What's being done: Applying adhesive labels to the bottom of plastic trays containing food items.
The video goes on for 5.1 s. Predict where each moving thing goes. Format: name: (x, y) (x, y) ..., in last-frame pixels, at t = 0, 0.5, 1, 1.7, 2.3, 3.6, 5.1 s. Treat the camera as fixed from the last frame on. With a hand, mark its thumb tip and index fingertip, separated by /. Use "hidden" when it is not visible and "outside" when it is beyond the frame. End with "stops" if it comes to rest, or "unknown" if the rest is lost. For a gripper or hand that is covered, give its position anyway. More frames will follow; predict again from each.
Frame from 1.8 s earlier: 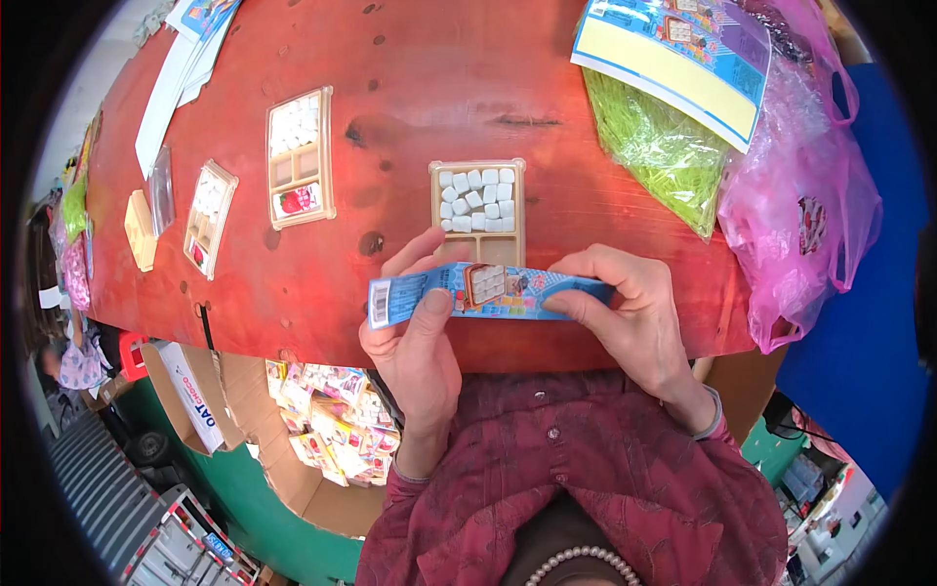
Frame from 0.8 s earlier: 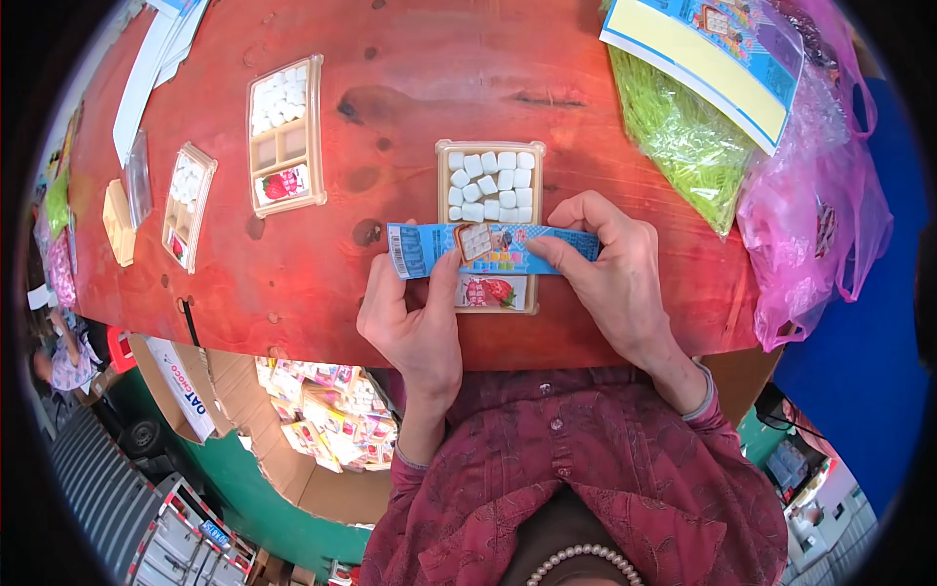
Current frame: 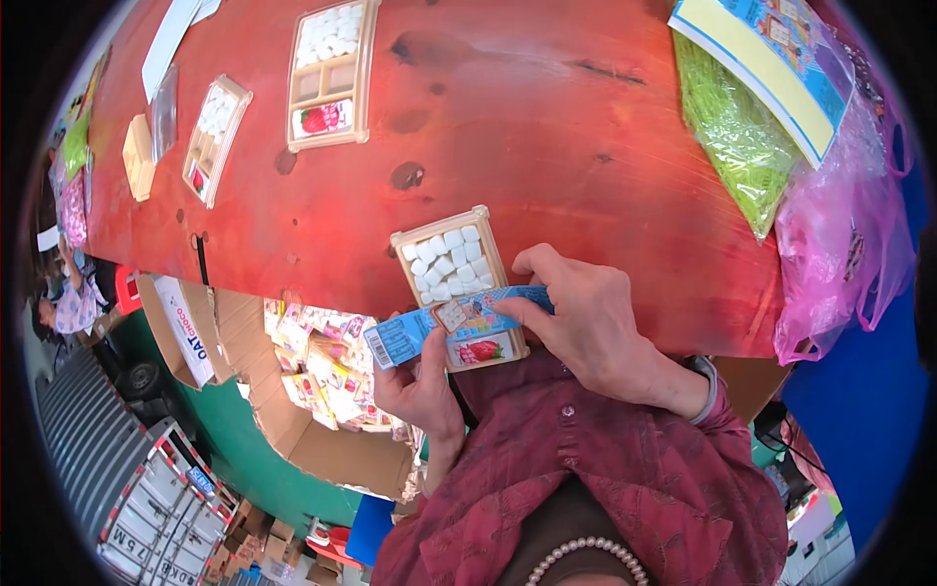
beige plastic tray of white candies: (458, 287) (441, 298) (569, 396) (593, 381) (590, 375) (573, 375) (286, 310)
blue adhesive label strip: (463, 315) (453, 324) (556, 353) (567, 360) (576, 352) (578, 350) hidden
sheet of colorful labels: (766, 62) (766, 62) (766, 62) (766, 62) (766, 62) (766, 62) (758, 31)
blue adhesive label strip: (780, 38) (780, 38) (780, 38) (780, 38) (780, 38) (780, 38) (756, 28)
left hand: (435, 328)/(399, 313) (419, 349)/(394, 341) (491, 422)/(484, 384) (564, 350)/(569, 332) (580, 340)/(583, 289) (573, 418)/(579, 334) (325, 318)/(298, 316)
right hand: (506, 302)/(525, 269) (512, 315)/(537, 288) (553, 358)/(546, 347) (589, 342)/(584, 323) (594, 339)/(595, 305) (588, 327)/(592, 304) (795, 107)/(818, 93)

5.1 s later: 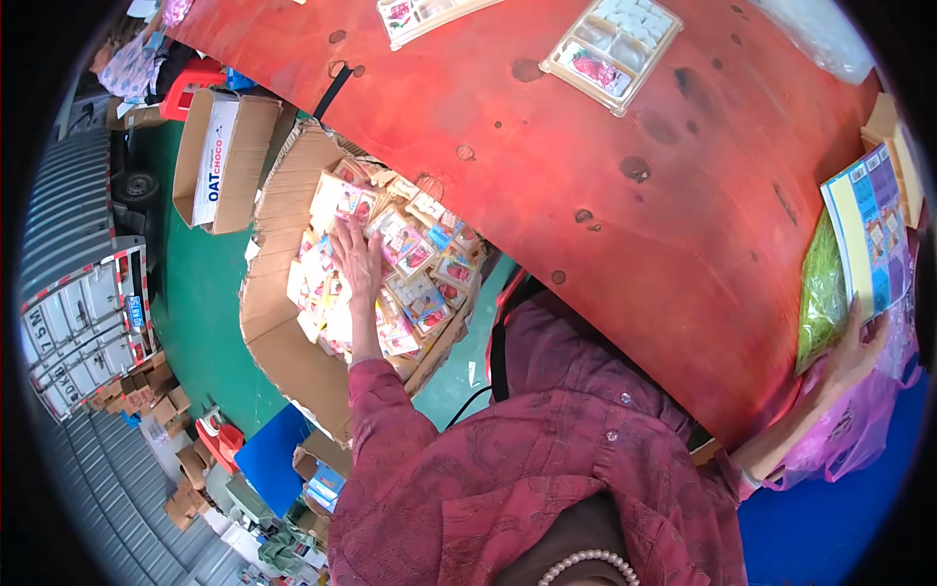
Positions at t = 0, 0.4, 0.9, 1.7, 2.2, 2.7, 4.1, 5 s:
sheet of colorful labels: (867, 234) (854, 219) (865, 277) (841, 306) (846, 317) (839, 316) (912, 306) (852, 299)
blue adhesive label strip: (870, 234) (854, 222) (870, 287) (851, 333) (864, 358) (861, 356) (833, 476) (823, 459)
beige plastic tray of white candies: (612, 47) (612, 47) (612, 47) (612, 47) (612, 47) (612, 47) (612, 47) (692, 181)
left hand: (377, 233)/(350, 215) (347, 219)/(325, 203) (806, 191)/(791, 135) (793, 297)/(799, 270) (800, 335)/(810, 330) (795, 331)/(807, 328) (896, 249)/(896, 243) (688, 204)/(686, 136)
right hand: (861, 300)/(879, 299) (866, 293)/(877, 295) (868, 371)/(870, 355) (829, 374)/(862, 364) (792, 341)/(826, 321) (796, 352)/(816, 346) (843, 514)/(857, 496) (870, 446)/(867, 446)

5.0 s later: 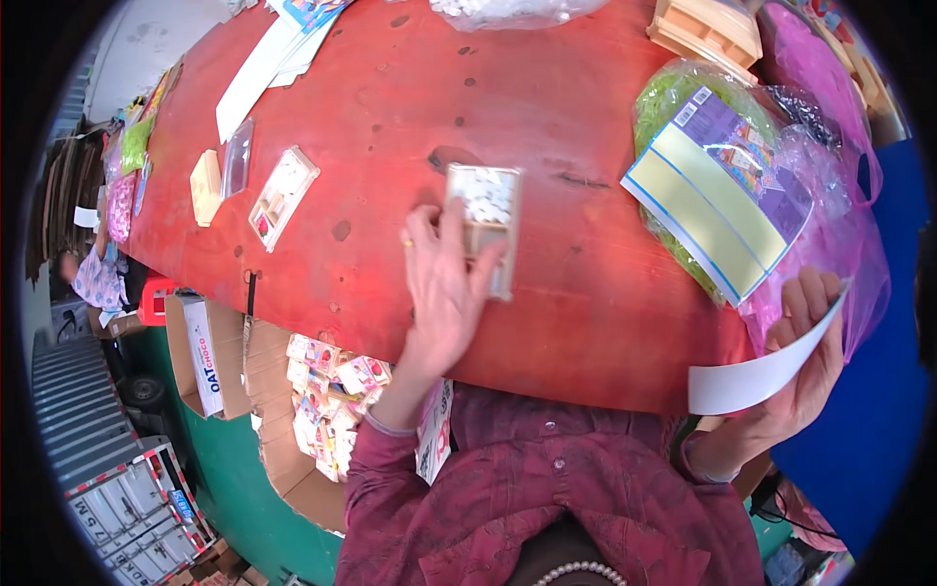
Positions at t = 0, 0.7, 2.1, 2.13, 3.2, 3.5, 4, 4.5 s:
blue adhesive label strip: (767, 372) (559, 348) (538, 275) (538, 276) (492, 340) (470, 372) (440, 375) (472, 369)
beige plastic tray of white candies: (482, 230) (534, 253) (534, 253) (534, 253) (488, 320) (467, 353) (434, 351) (479, 328)
left hand: (496, 247)/(457, 201) (570, 362)/(559, 290) (498, 262)/(490, 247) (498, 261)/(489, 247) (465, 342)/(447, 353) (450, 383)/(448, 377) (418, 394)/(399, 381) (457, 386)/(438, 370)
right hand: (835, 310)/(835, 311) (569, 392)/(563, 317) (572, 281)/(588, 284) (572, 280)/(588, 284) (529, 333)/(546, 329) (509, 357)/(523, 350) (494, 351)/(508, 312) (509, 357)/(503, 331)

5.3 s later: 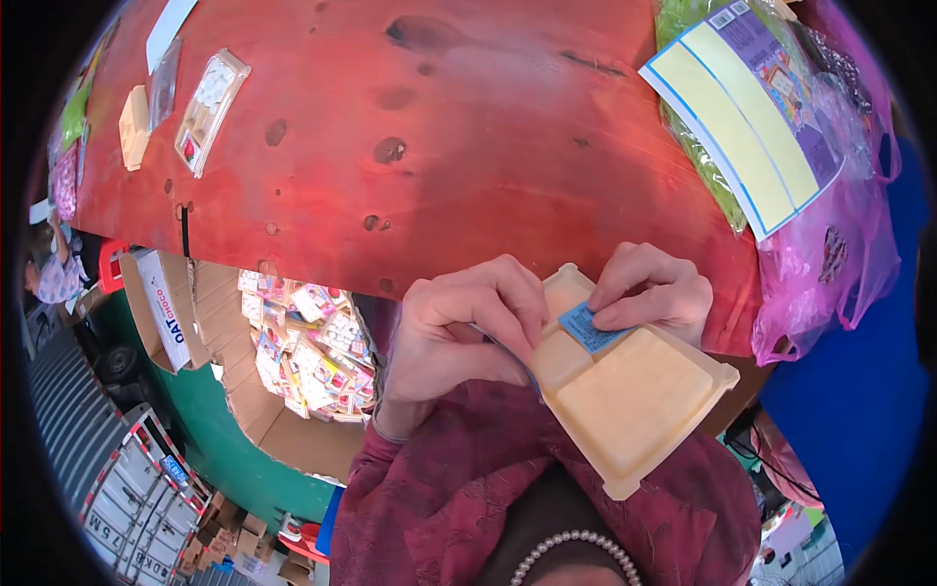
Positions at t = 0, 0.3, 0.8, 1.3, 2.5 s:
blue adhesive label strip: (589, 327) (561, 348) (557, 360) (539, 377) (531, 323)
beige plastic tray of white candies: (622, 378) (608, 380) (595, 386) (571, 391) (546, 340)
left hand: (531, 379)/(524, 360) (545, 358)/(551, 331) (540, 372)/(546, 346) (533, 371)/(526, 350) (524, 339)/(513, 301)
right hand: (601, 340)/(597, 324) (597, 353)/(595, 325) (601, 368)/(591, 340) (583, 370)/(569, 352) (571, 343)/(563, 314)

